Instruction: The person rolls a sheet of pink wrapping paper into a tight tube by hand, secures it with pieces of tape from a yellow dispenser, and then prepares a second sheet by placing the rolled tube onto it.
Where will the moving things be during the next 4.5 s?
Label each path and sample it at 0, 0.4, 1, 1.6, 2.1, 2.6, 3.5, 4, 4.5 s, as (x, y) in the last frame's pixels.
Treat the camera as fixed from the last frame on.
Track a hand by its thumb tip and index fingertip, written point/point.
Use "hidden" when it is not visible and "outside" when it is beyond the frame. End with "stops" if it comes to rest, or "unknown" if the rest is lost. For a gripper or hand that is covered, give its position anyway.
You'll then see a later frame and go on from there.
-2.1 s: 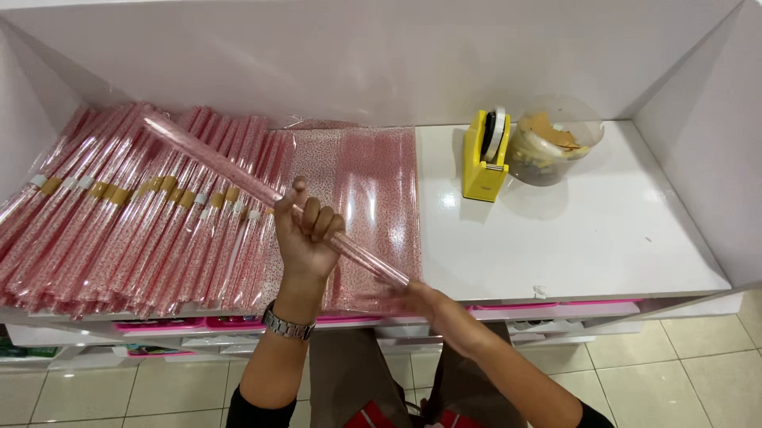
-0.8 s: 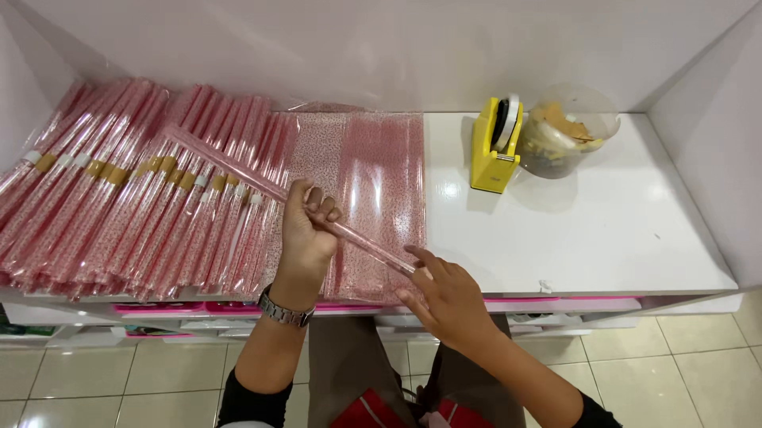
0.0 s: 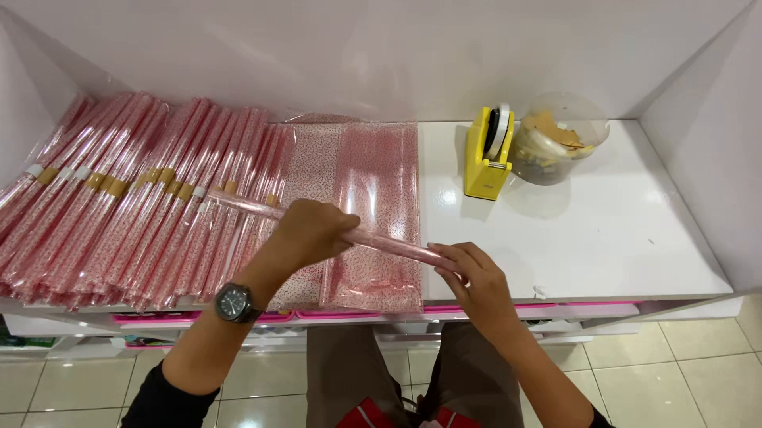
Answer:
rolled pink wrapping paper tube: (331, 229) (326, 232) (290, 206) (285, 212) (284, 211) (290, 215) (296, 226) stops
left hand: (348, 244)/(350, 237) (357, 245)/(351, 244) (361, 204)/(334, 215) (343, 205)/(329, 223) (339, 217)/(326, 225) (337, 228)/(330, 228) (334, 236)/(330, 236) (341, 224)/(323, 237) (328, 225)/(316, 243)
right hand: (435, 266)/(430, 247) (444, 261)/(455, 260) (444, 284)/(419, 273) (436, 290)/(418, 270) (458, 256)/(431, 266) (455, 255)/(425, 258) (444, 273)/(428, 267) (429, 312)/(410, 296) (436, 300)/(421, 303)

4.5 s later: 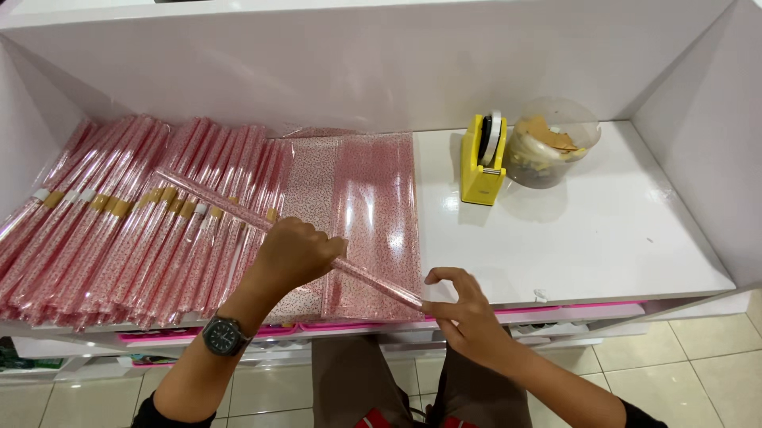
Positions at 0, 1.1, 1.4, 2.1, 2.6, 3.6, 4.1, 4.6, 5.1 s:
rolled pink wrapping paper tube: (292, 239) (311, 248) (222, 247) (271, 225) (251, 223) (242, 230) (265, 214) (277, 219) (285, 218)
left hand: (328, 238)/(317, 256) (331, 262)/(321, 263) (276, 218)/(268, 242) (274, 221)/(299, 242) (258, 219)/(289, 249) (267, 231)/(303, 253) (278, 208)/(299, 242) (286, 216)/(306, 241) (291, 214)/(309, 239)
right hand: (437, 308)/(422, 312) (437, 312)/(428, 315) (428, 285)/(413, 273) (401, 275)/(407, 258) (429, 279)/(413, 277) (416, 302)/(415, 281) (455, 264)/(403, 291) (414, 297)/(409, 278) (428, 300)/(403, 296)

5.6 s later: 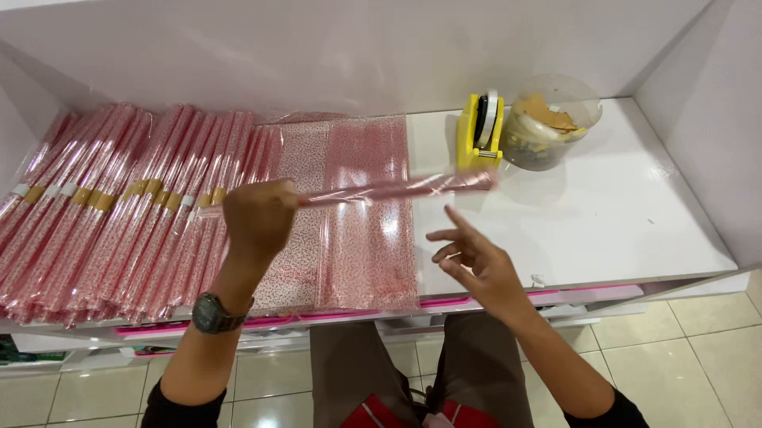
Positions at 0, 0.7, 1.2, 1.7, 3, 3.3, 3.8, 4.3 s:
rolled pink wrapping paper tube: (345, 195) (331, 246) (278, 242) (282, 243) (251, 249) (272, 206) (239, 242) (248, 213)
left hand: (293, 182)/(289, 209) (380, 238)/(352, 269) (354, 247)/(331, 264) (355, 242)/(333, 262) (231, 219)/(261, 259) (278, 206)/(295, 236) (253, 217)/(272, 261) (262, 197)/(269, 236)
right hand: (441, 263)/(449, 210) (449, 274)/(464, 273) (449, 296)/(436, 296) (455, 274)/(436, 273) (405, 275)/(399, 243) (402, 265)/(387, 245) (424, 284)/(432, 275) (426, 305)/(404, 280)

